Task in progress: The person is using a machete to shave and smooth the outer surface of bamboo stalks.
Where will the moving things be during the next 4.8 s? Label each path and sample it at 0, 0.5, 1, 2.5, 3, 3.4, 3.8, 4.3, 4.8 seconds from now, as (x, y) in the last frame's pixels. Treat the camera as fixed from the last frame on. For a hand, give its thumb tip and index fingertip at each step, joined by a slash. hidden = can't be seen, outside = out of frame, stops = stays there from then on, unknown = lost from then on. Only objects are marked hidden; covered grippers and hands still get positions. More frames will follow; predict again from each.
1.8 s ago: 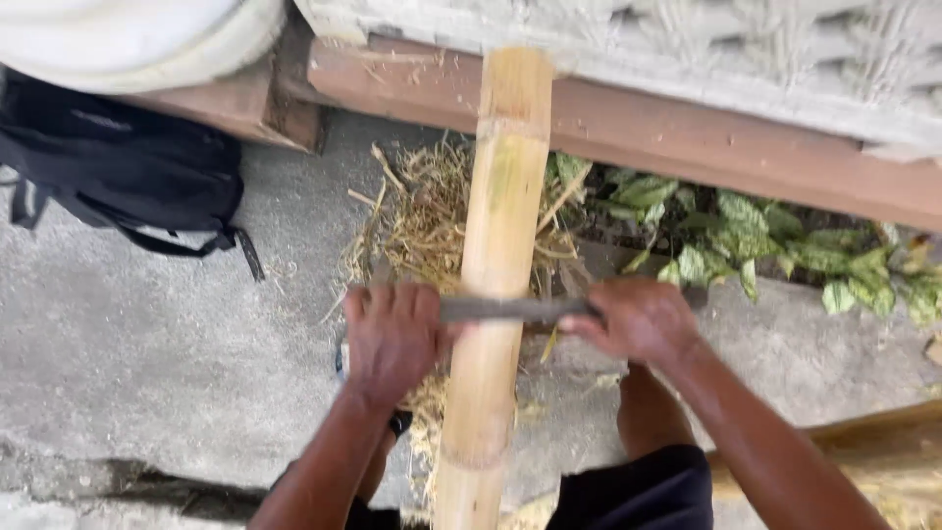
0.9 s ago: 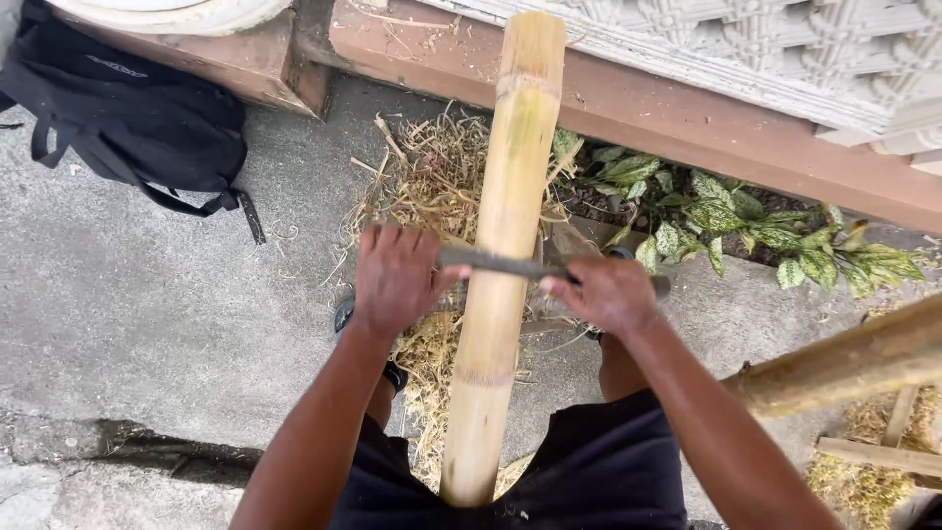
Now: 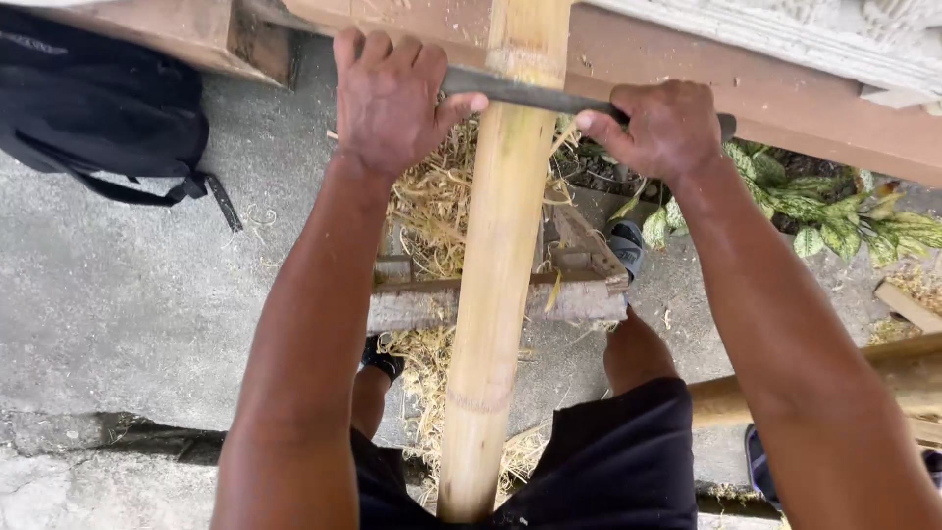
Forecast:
machete: (545, 97) (518, 348) (535, 173) (558, 96) (539, 242) (538, 306) (560, 67) (540, 278) (554, 227)
left hand: (489, 110)/(429, 90) (462, 359)/(419, 325) (477, 181)/(430, 165) (508, 95)/(455, 68) (487, 247)/(448, 204) (475, 323)/(441, 284) (486, 82)/(447, 61) (469, 287)/(437, 250) (467, 232)/(439, 199)
right hand: (578, 137)/(622, 146) (550, 365)/(585, 345) (570, 199)/(620, 208) (598, 129)/(639, 135) (581, 263)/(630, 267) (579, 324)/(629, 324) (597, 106)/(654, 112) (578, 300)/(636, 300) (578, 244)/(649, 254)

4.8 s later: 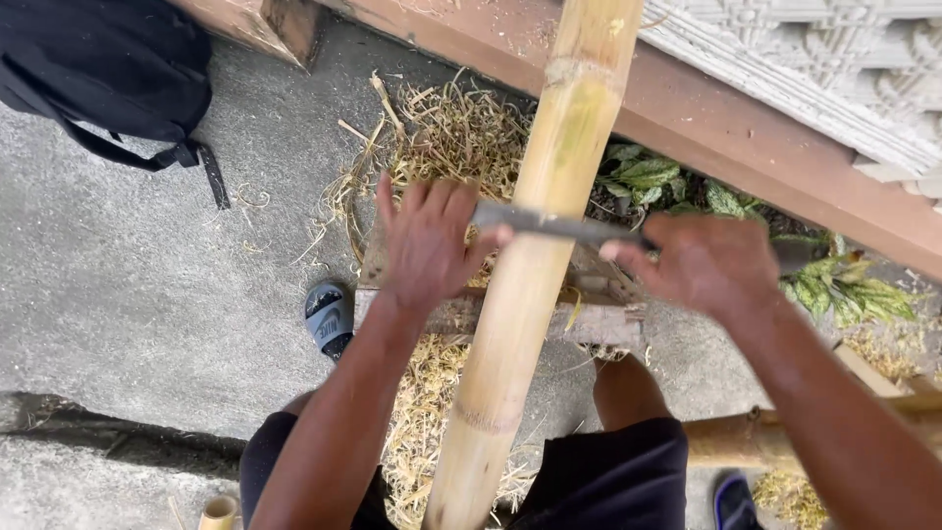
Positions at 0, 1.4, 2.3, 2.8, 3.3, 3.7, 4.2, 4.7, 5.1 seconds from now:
machete: (589, 231) (559, 302) (544, 415) (594, 229) (625, 96) (551, 425) (585, 238) (627, 77) (563, 390)
left hand: (509, 223)/(475, 189) (505, 299)/(470, 255) (498, 411)/(460, 349) (555, 220)/(511, 168) unknown
right hand: (609, 251)/(671, 270) (588, 325)/(626, 323) (572, 426)/(607, 425) (618, 259)/(648, 269) (644, 142)/(675, 165) (575, 434)/(610, 435) (608, 269)/(626, 269) (648, 120)/(675, 148) (581, 403)/(614, 406)

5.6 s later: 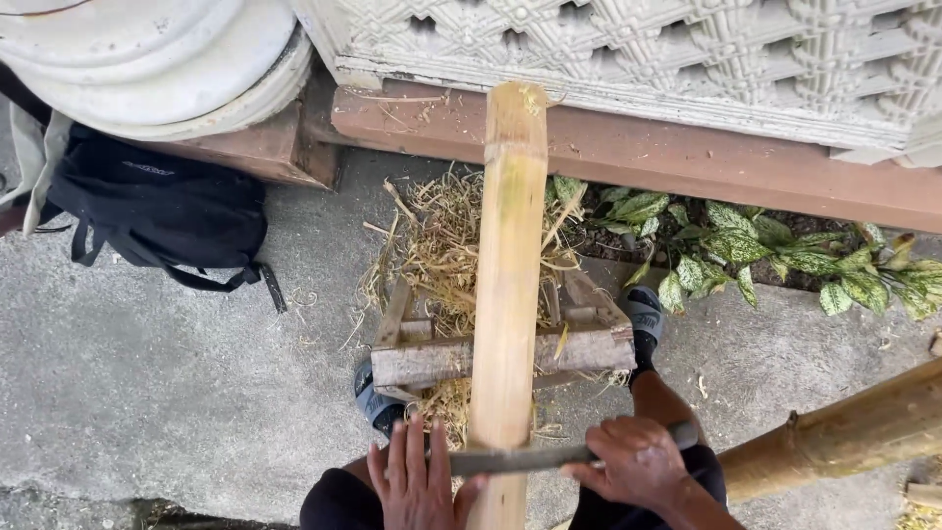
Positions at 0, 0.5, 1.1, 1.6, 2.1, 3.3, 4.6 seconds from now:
machete: (542, 458) (587, 101) (599, 280) (532, 263) (532, 264) (689, 425) (340, 253)
pale shaved bamboo pole: (503, 346) (514, 325) (515, 340) (517, 354) (517, 356) (324, 439) (362, 379)
left hand: (480, 469)/(438, 418) (547, 392)/(499, 346) (529, 414)/(490, 366) (535, 394)/(481, 359) (537, 395)/(472, 364) (380, 529)/(321, 512) outside/(316, 490)
right hand: (568, 464)/(607, 451) (626, 147)/(646, 195) (621, 341)/(641, 354) (559, 329)/(583, 335) (568, 328)/(588, 341) (667, 427)/(678, 429) (365, 289)/(394, 216)

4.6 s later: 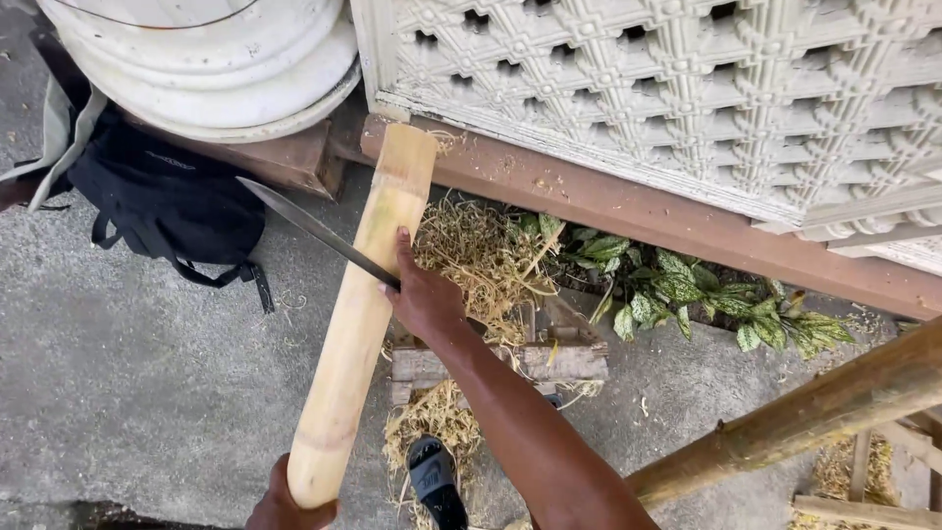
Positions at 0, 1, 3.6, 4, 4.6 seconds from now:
machete: (361, 258) (852, 472) (562, 379) (570, 420) (513, 442)
pale shaved bamboo pole: (341, 375) (329, 346) (334, 416) stops
green-brown bamboo pole: (795, 417) (795, 417) (514, 351) (526, 375) (500, 381)
left hand: (334, 529)/(292, 479) (348, 408)/(311, 397) unknown
right hand: (379, 291)/(411, 231) (923, 427)/(930, 436) (528, 414)/(546, 439) (535, 458)/(543, 473) (535, 484)/(558, 471)

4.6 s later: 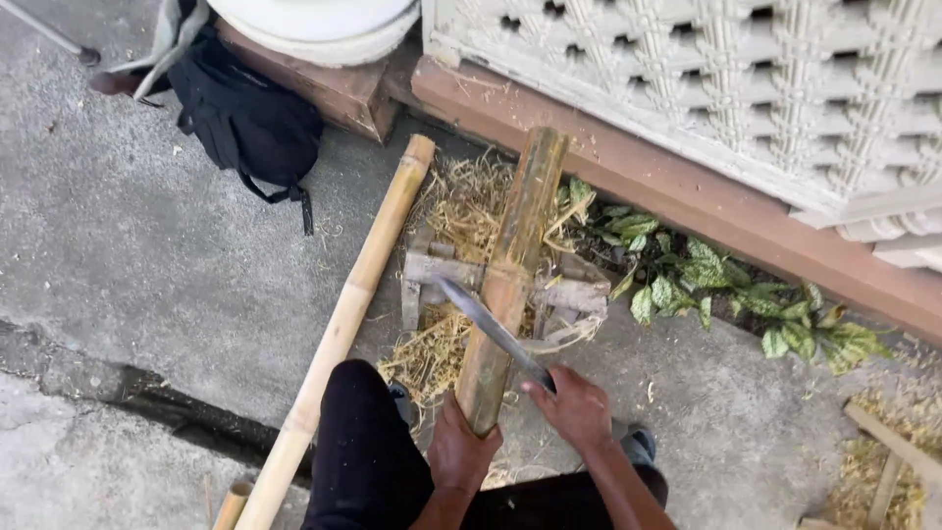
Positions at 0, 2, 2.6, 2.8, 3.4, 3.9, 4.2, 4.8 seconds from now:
machete: (512, 344) (543, 247) (520, 345) (535, 276) (531, 272) (532, 272) (526, 308) (517, 326)
left hand: (499, 430)/(447, 392) outside/(590, 498) (468, 320)/(459, 310) (488, 257)/(469, 249) (485, 256)/(458, 258) (479, 263)/(463, 261) (469, 296)/(460, 293) (467, 302)/(445, 307)
right hand: (527, 384)/(553, 381) (554, 307)/(569, 322) (567, 371)/(584, 362) (580, 304)/(600, 309) (586, 302)/(597, 305) (585, 300)/(582, 290) (573, 329)/(587, 336) (569, 348)/(583, 357)

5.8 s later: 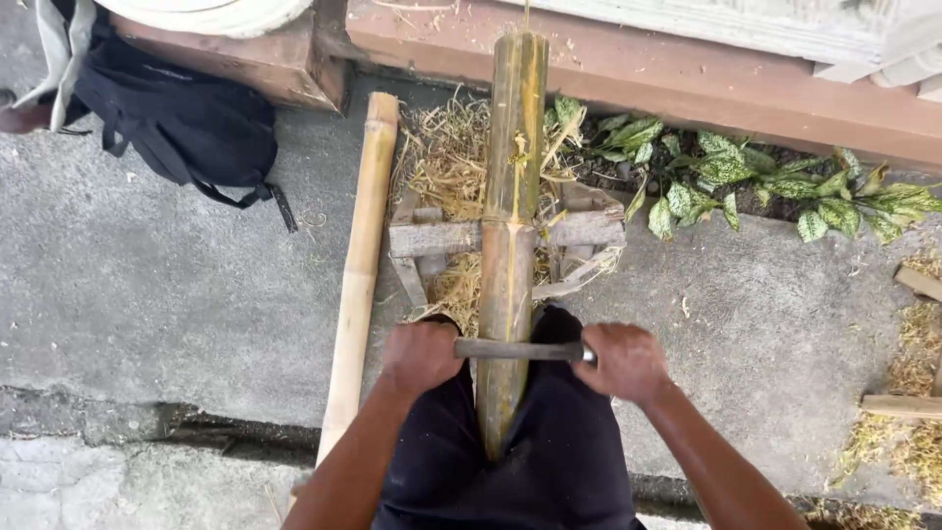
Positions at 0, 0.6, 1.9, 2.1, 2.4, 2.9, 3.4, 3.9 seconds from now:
machete: (518, 350) (528, 115) (536, 70) (527, 144) (516, 269) (520, 164) (522, 263) (533, 241)
left hand: (451, 344)/(443, 343) (452, 135)/(438, 133) (465, 68)/(451, 73) (459, 136)/(447, 145) (444, 269)/(434, 269) (456, 168)/(445, 171) (458, 256)/(446, 259) (465, 228)/(449, 239)
right hand: (578, 343)/(598, 342) (584, 144)/(616, 152) (600, 91)/(624, 104) (581, 160)/(615, 170) (575, 275)/(590, 283) (580, 191)/(598, 190) (578, 272)/(596, 281) (591, 250)/(613, 256)

